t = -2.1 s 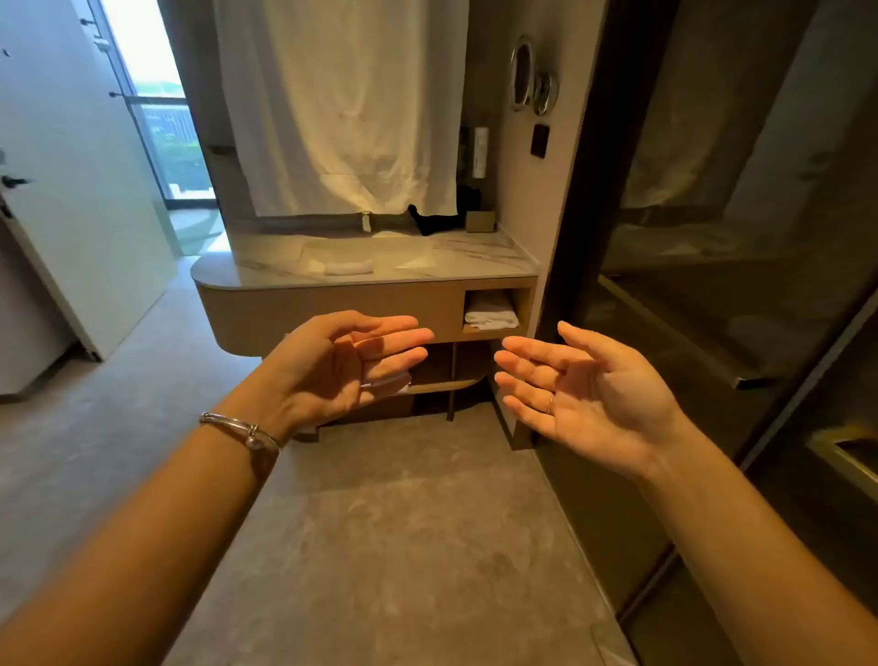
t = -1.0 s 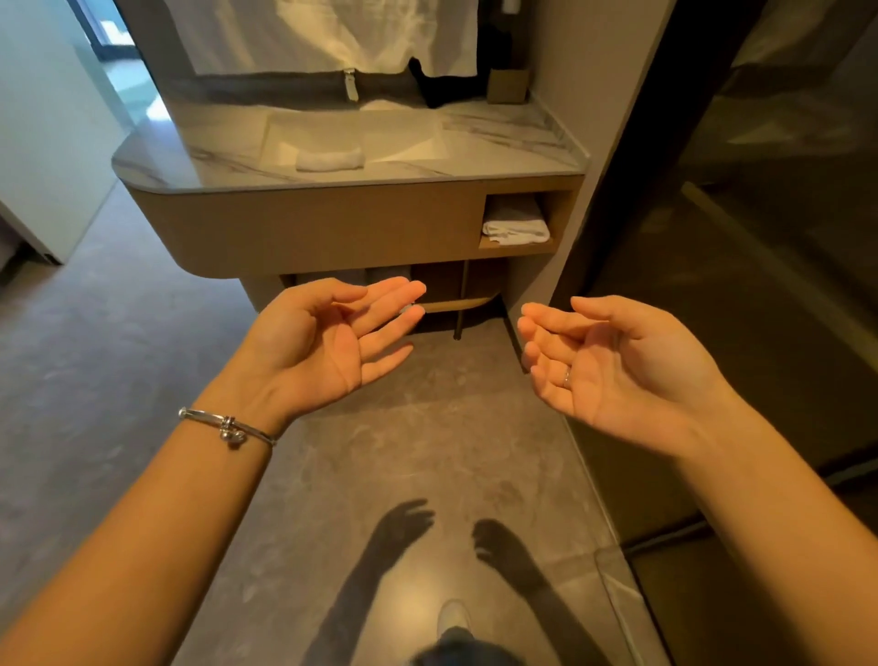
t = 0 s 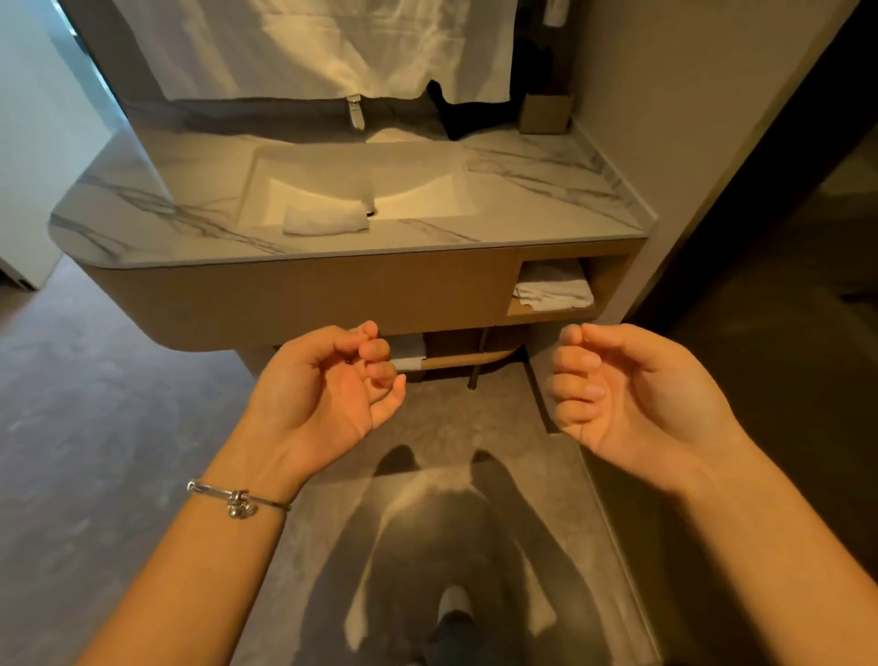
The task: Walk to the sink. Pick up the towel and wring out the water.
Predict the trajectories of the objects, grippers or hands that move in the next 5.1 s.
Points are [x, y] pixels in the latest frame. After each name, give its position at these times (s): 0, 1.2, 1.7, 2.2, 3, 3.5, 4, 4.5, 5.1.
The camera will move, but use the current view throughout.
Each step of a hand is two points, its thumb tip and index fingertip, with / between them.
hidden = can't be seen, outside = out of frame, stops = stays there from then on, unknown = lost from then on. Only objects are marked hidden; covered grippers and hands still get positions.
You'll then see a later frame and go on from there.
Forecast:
small white towel: [325, 218] [325, 218] [325, 218] [325, 218] [337, 213] [352, 141] [378, 91] [364, 118] [358, 114]
left hand: [369, 341]/[367, 331] [355, 130]/[355, 126] [332, 95]/[332, 93] [326, 89]/[327, 85] [317, 238]/[331, 229] [338, 155]/[344, 148] [370, 89]/[371, 63] [342, 134]/[355, 114] [351, 135]/[355, 133]
right hand: [576, 330]/[579, 341] [456, 84]/[451, 106] [414, 59]/[413, 73] [401, 44]/[401, 59] [351, 221]/[339, 208] [359, 151]/[356, 146] [366, 107]/[354, 126] [371, 136]/[363, 138] [366, 127]/[367, 115]

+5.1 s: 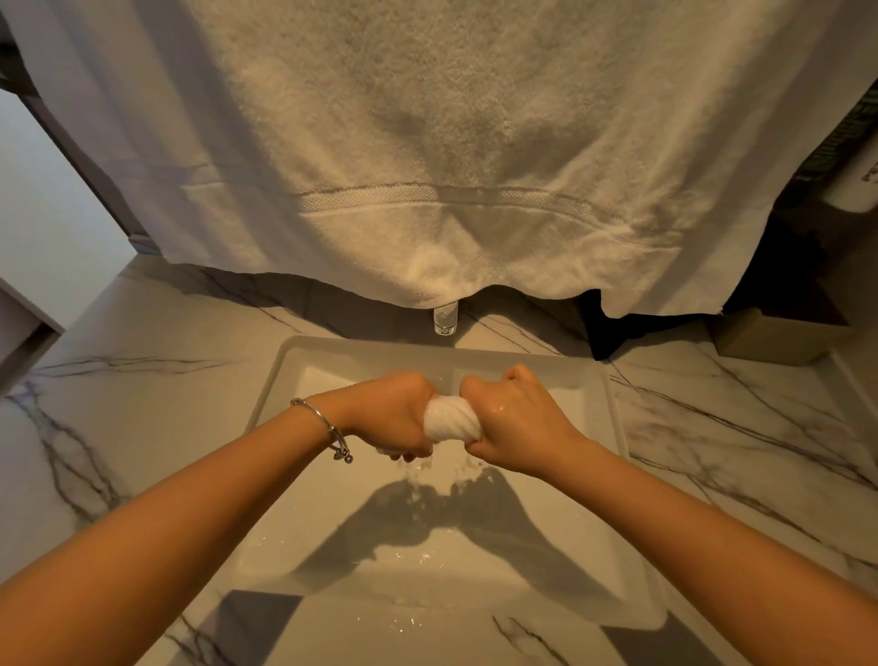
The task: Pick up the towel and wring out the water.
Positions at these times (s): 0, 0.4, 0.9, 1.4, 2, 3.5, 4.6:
small white towel: [450, 419] [456, 412] [467, 391] [480, 415] [476, 393] [474, 434] [493, 430]
left hand: [429, 450]/[437, 439] [429, 421]/[437, 404] [431, 362]/[440, 333] [452, 449]/[455, 441] [444, 399]/[457, 380] [448, 444]/[449, 444] [466, 436]/[475, 422]
right hand: [460, 428]/[466, 399] [456, 454]/[475, 405] [465, 462]/[447, 424] [496, 419]/[494, 386] [466, 414]/[482, 362] [472, 457]/[487, 413] [506, 441]/[498, 407]

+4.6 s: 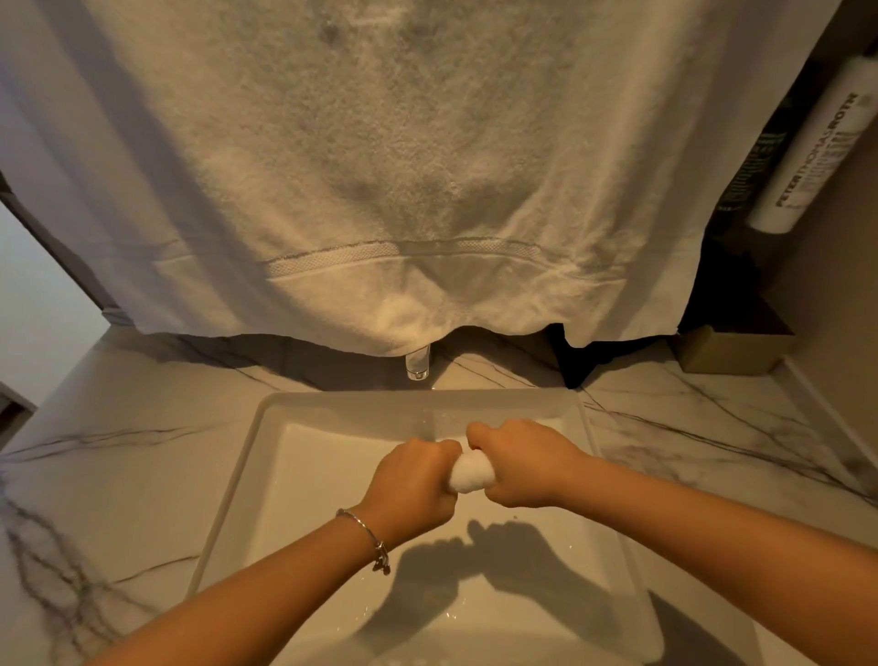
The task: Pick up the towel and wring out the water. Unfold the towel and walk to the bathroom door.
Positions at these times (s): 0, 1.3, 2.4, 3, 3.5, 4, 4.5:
small white towel: [471, 471] [444, 441] [443, 428] [459, 406] [458, 419] [481, 445] [519, 418]
left hand: [445, 480]/[453, 464] [446, 470]/[447, 468] [428, 454]/[427, 413] [416, 391]/[417, 360] [408, 427]/[432, 393] [451, 429]/[459, 396] [526, 442]/[493, 412]
right hand: [483, 480]/[473, 447] [454, 442]/[459, 408] [453, 467]/[467, 423] [492, 404]/[484, 410] [504, 378]/[503, 413] [485, 371]/[497, 409] [507, 358]/[503, 363]

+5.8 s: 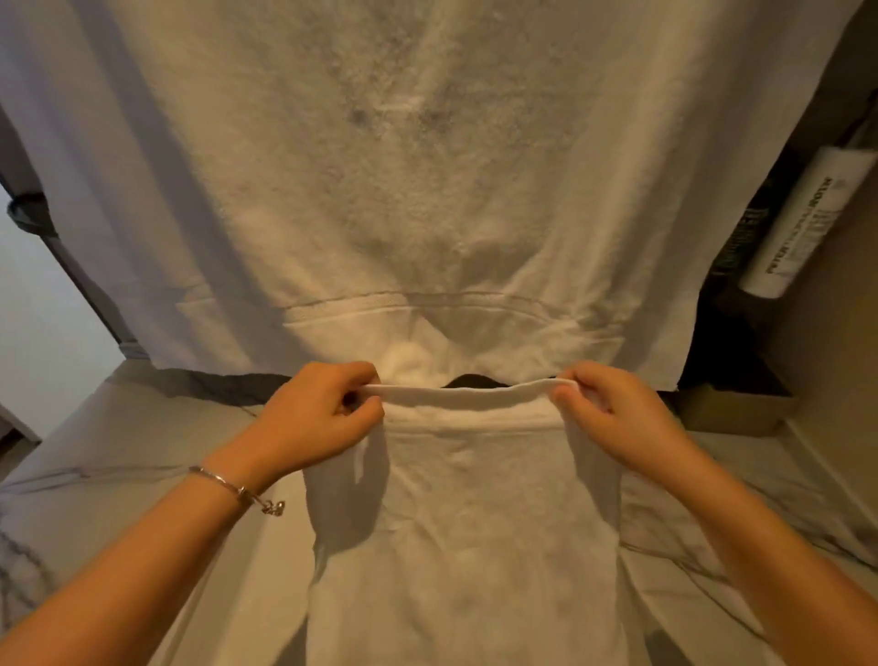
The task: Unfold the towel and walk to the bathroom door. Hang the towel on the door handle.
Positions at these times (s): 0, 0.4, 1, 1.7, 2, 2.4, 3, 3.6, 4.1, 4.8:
small white towel: [466, 522] [455, 311] [503, 528] hidden hidden hidden hidden hidden hidden hidden
left hand: [381, 401]/[362, 415] [391, 394]/[353, 399] [436, 458]/[380, 451] outside unknown
right hand: [549, 384]/[554, 406] [541, 405]/[539, 415] [648, 469]/[659, 500] unknown

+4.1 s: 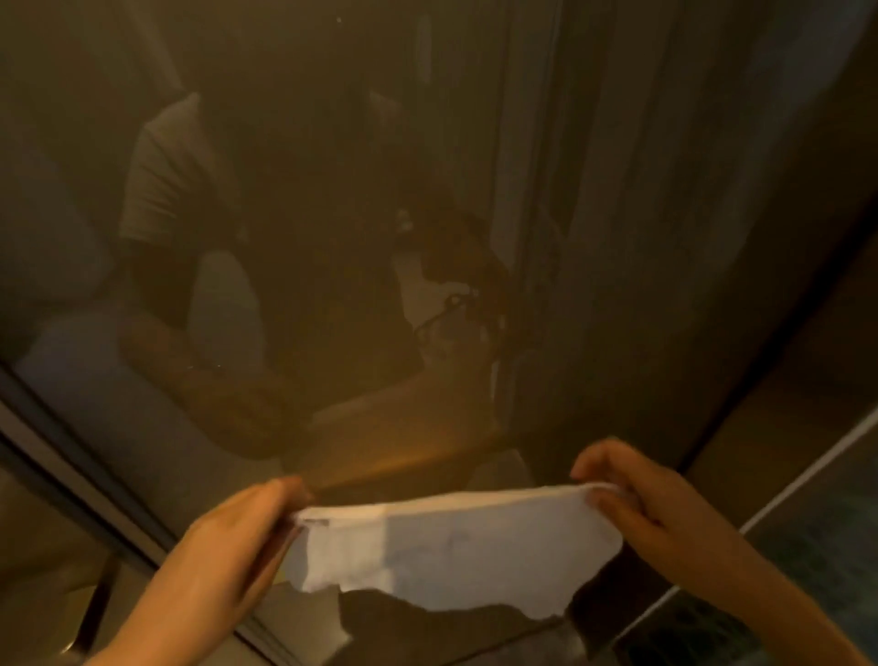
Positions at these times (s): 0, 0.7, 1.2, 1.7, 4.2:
left hand: [311, 516]/[320, 506] [338, 563]/[341, 563] [335, 540]/[326, 549] [270, 597]/[290, 614] [332, 636]/[343, 622]
right hand: [577, 488]/[573, 486] [531, 471]/[534, 488] [545, 470]/[553, 467] [602, 467]/[603, 482] [561, 570]/[556, 564]

